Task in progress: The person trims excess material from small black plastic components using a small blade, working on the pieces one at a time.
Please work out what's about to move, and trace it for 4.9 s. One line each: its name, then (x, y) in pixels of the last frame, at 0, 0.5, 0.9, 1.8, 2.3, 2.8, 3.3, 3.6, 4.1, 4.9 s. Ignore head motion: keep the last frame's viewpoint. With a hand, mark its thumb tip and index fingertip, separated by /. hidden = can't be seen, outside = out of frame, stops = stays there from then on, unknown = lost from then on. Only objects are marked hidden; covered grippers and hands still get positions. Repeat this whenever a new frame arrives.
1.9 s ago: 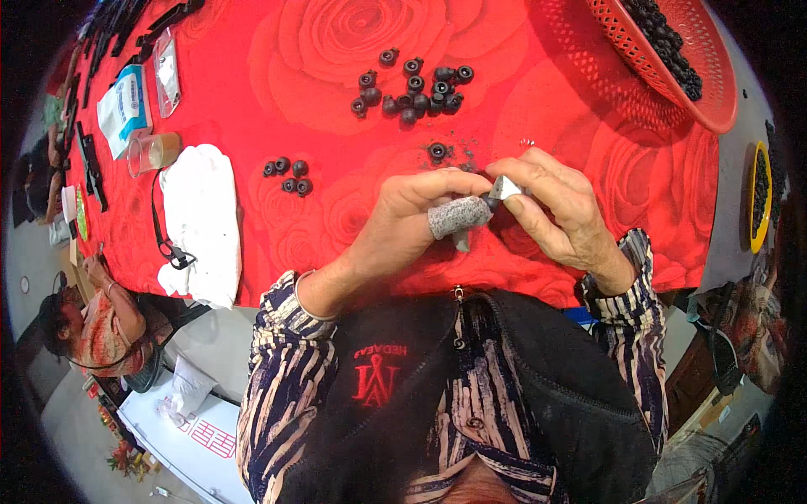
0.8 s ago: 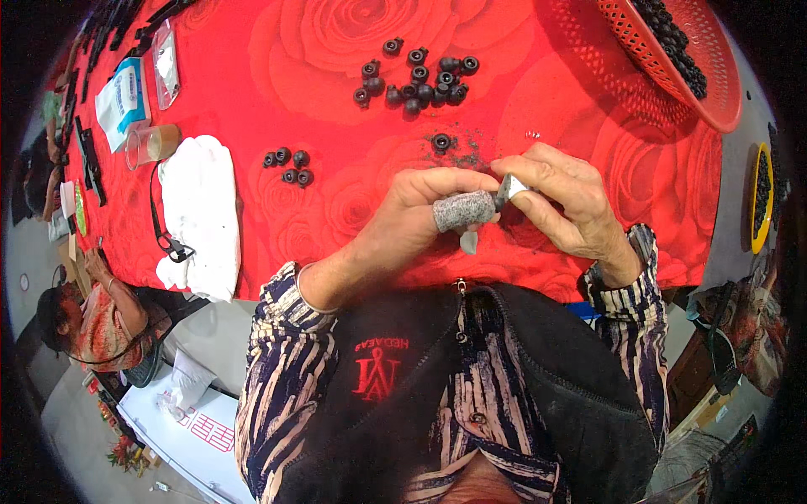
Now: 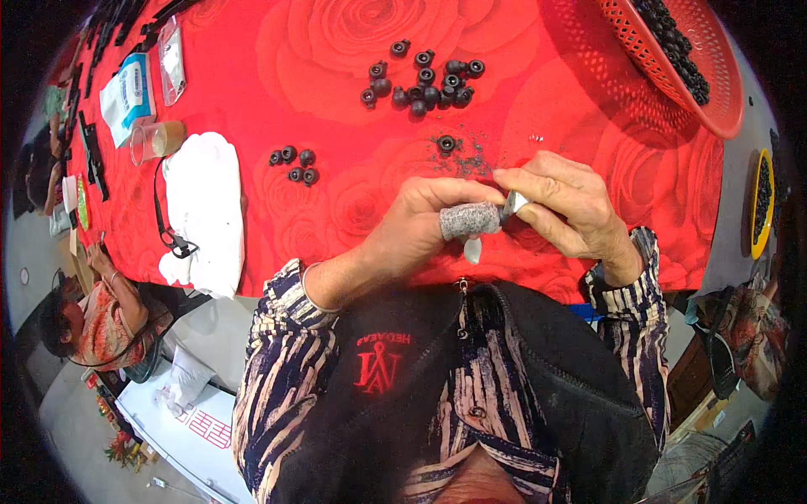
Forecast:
small metal trimming blade: (513, 203) (537, 202) (520, 229) (546, 222) (530, 206) (519, 204) (540, 197) (524, 212) (525, 240) (533, 209)
small black plastic knob: (502, 214) (497, 199) (507, 213) (486, 194) (365, 161) (268, 145) stops
small black plastic knob: (446, 144) (446, 144) (446, 144) (446, 144) (446, 144) (446, 144) (487, 186) (506, 196) (505, 216) (488, 186)
left hand: (488, 214)/(505, 210) (483, 197)/(502, 194) (486, 207)/(510, 210) (469, 199)/(475, 180) (277, 144)/(274, 130) (444, 157)/(423, 138) (468, 177)/(477, 172) (484, 195)/(499, 189) (489, 207)/(506, 212) (481, 198)/(492, 180)
right hand: (518, 208)/(503, 175) (514, 211)/(514, 164) (509, 228)/(507, 195) (520, 217)/(528, 197) (520, 202)/(519, 183) (516, 203)/(515, 182) (512, 200)/(518, 168) (506, 207)/(505, 180) (504, 236)/(502, 199) (509, 219)/(510, 186)

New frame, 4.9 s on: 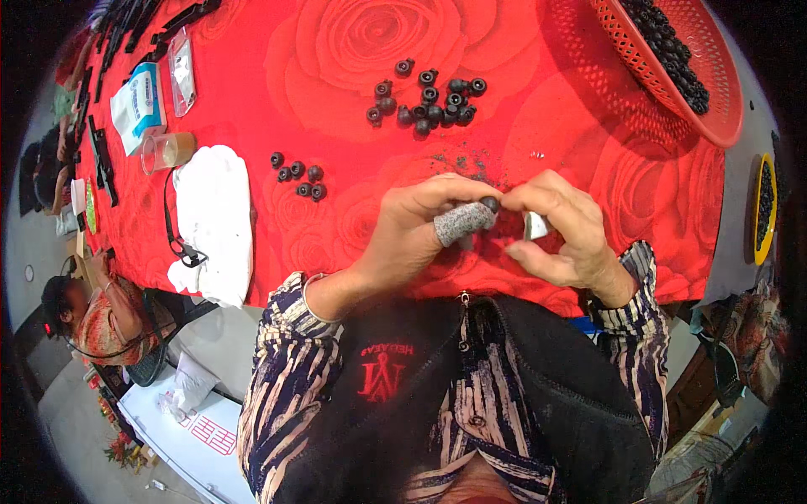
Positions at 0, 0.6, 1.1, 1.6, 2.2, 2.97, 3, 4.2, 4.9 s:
small metal trimming blade: (533, 226) (515, 196) (514, 198) (514, 200) (512, 208) (511, 212) (512, 213) (516, 239) (539, 199)
small black plastic knob: (489, 204) (491, 210) (494, 209) (496, 213) (498, 220) (500, 226) (500, 227) (505, 221) (490, 204)
left hand: (483, 216)/(494, 197) (484, 226)/(497, 203) (485, 226)/(496, 202) (484, 224)/(497, 205) (482, 227)/(499, 217) (484, 227)/(501, 220) (484, 227)/(501, 220) (487, 217)/(505, 210) (475, 213)/(487, 188)
right hand: (510, 235)/(512, 203) (519, 206)/(515, 179) (519, 210)/(515, 183) (517, 213)/(513, 187) (516, 217)/(512, 197) (517, 221)/(510, 202) (517, 221)/(510, 202) (505, 236)/(506, 200) (529, 214)/(521, 180)

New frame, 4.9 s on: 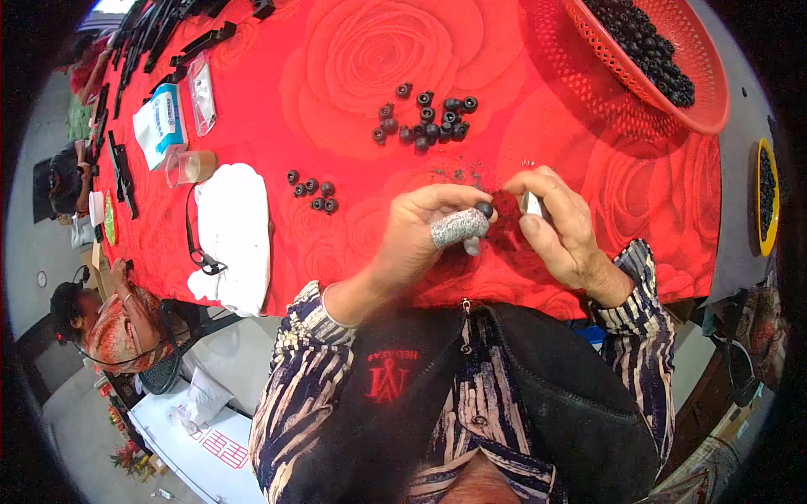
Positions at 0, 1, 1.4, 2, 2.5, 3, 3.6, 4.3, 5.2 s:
small metal trimming blade: (531, 204) (510, 201) (507, 205) (508, 201) (508, 200) (508, 202) (509, 204) (509, 214) (520, 241)
small black plastic knob: (484, 210) (489, 212) (488, 211) (489, 212) (490, 212) (490, 212) (490, 211) (495, 225) (503, 216)
left hand: (473, 220)/(483, 197) (479, 224)/(490, 204) (479, 224)/(488, 203) (482, 224)/(489, 202) (480, 226)/(489, 202) (479, 225)/(489, 202) (480, 224)/(491, 204) (481, 224)/(499, 218) (488, 216)/(503, 208)
right hand: (522, 219)/(513, 188) (513, 211)/(507, 191) (511, 215)/(506, 197) (513, 212)/(508, 191) (512, 210)/(509, 190) (512, 211)/(509, 191) (513, 216)/(507, 197) (513, 223)/(508, 205) (500, 232)/(505, 211)

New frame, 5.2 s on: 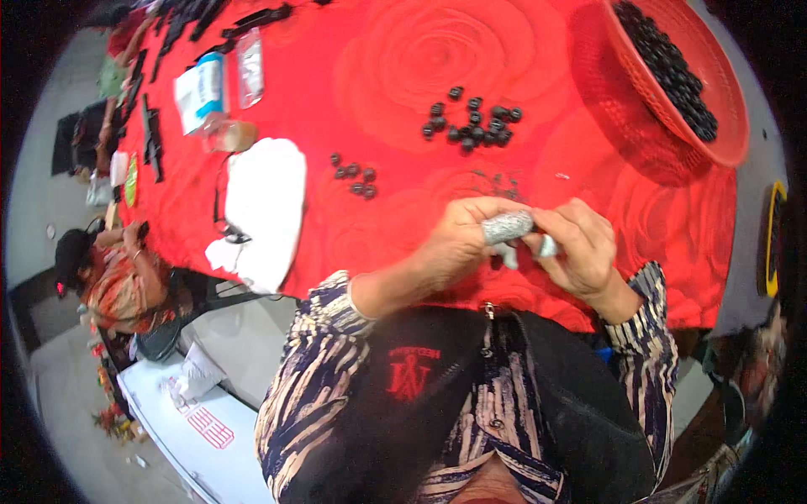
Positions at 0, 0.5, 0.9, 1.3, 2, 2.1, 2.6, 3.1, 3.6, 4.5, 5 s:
small metal trimming blade: (547, 247) (545, 237) (542, 236) (549, 227) (563, 210) (566, 209) (555, 216) (544, 221) (541, 225) (552, 248) (559, 269)
handful of black plastic knobs: (358, 180) (358, 180) (358, 190) (358, 199) hidden hidden hidden hidden hidden hidden hidden
small black plastic knob: hidden hidden hidden hidden hidden hidden hidden hidden hidden (529, 239) (528, 257)
left hand: (520, 221)/(533, 216) (339, 163)/(330, 151) (378, 168)/(365, 149) (383, 188)/(375, 176) (336, 277)/(329, 271) (328, 286)/(323, 280) (359, 306)/(349, 303) (432, 147)/(420, 123) (445, 181)/(439, 156) (520, 229)/(526, 232) (521, 246)/(530, 253)
right hand: (528, 238)/(538, 217) (529, 229)/(536, 217) (530, 229)/(536, 218) (534, 219)/(537, 211) (544, 199)/(544, 195) (545, 197)/(545, 193) (536, 208)/(541, 202) (530, 214)/(535, 211) (529, 222)/(534, 210) (534, 250)/(531, 225) (528, 267)/(525, 242)

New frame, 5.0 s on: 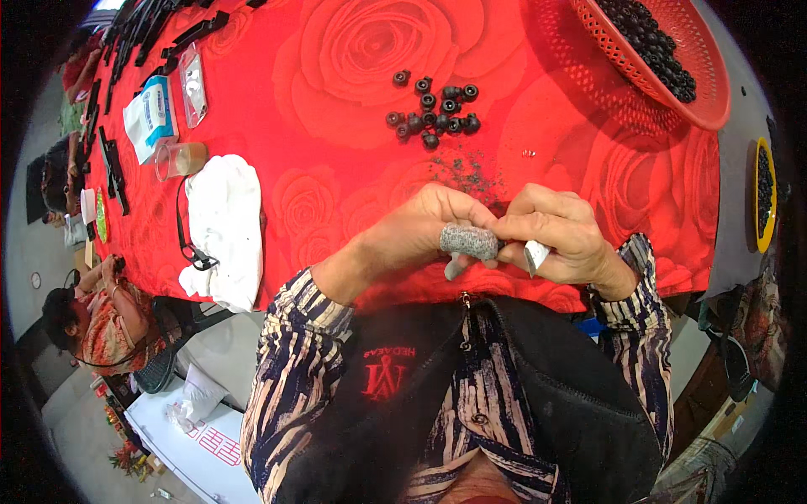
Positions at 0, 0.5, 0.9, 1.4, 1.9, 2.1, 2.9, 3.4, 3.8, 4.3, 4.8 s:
small metal trimming blade: (535, 255) (532, 262) (537, 209) (507, 200) (509, 202) (510, 203) (505, 215) (526, 225) (515, 237) (533, 271) (509, 200)
small black plastic knob: (499, 244) (498, 221) (489, 213) (489, 214) (490, 213) (492, 214) (492, 228) (470, 181) (499, 222) (499, 229) (486, 210)
left hand: (490, 234)/(501, 240) (483, 222)/(495, 209) (481, 221)/(492, 204) (482, 226)/(490, 201) (479, 225)/(489, 202) (481, 225)/(492, 205) (478, 229)/(492, 219) (450, 182)/(472, 175) (480, 218)/(501, 217) (478, 219)/(499, 226) (477, 217)/(486, 204)
right hand: (501, 255)/(494, 229) (503, 235)/(502, 211) (512, 235)/(508, 193) (510, 213)/(504, 193) (509, 215)/(505, 193) (511, 217)/(505, 197) (508, 222)/(499, 206) (523, 240)/(510, 218) (499, 237)/(498, 204) (495, 244)/(507, 220) (511, 214)/(504, 189)

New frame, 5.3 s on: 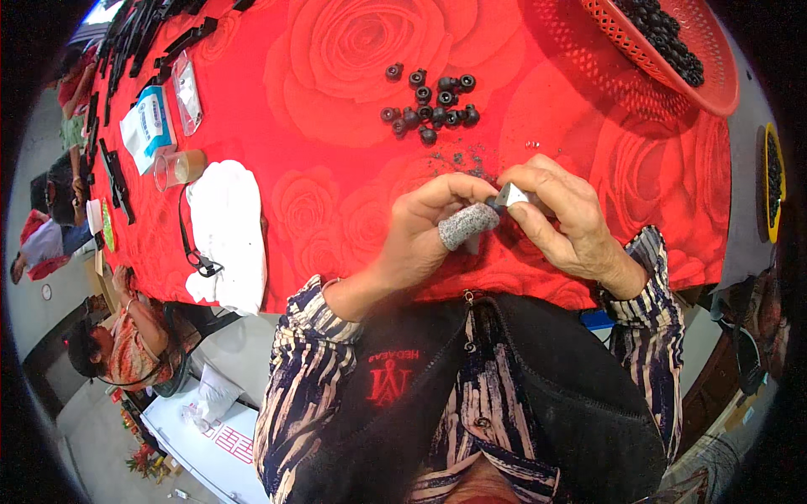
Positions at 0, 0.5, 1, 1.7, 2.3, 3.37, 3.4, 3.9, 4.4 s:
small metal trimming blade: (512, 195) (515, 189) (514, 193) (512, 191) (513, 194) (530, 237) (534, 242) (503, 227) (511, 220)
small black plastic knob: (493, 204) (492, 202) (493, 203) (492, 203) (494, 205) (503, 216) (502, 217) (415, 191) (346, 174)
left hand: (483, 217)/(493, 196) (485, 217)/(492, 194) (485, 220)/(492, 197) (486, 218)/(493, 196) (487, 221)/(494, 199) (488, 213)/(505, 217) (486, 213)/(504, 216) (348, 193)/(336, 179) (329, 180)/(320, 170)
right hand: (517, 205)/(506, 182) (519, 202)/(513, 176) (515, 208)/(511, 184) (516, 204)/(510, 179) (516, 208)/(513, 184) (505, 234)/(502, 206) (503, 235)/(502, 208) (496, 218)/(500, 206) (508, 219)/(507, 198)

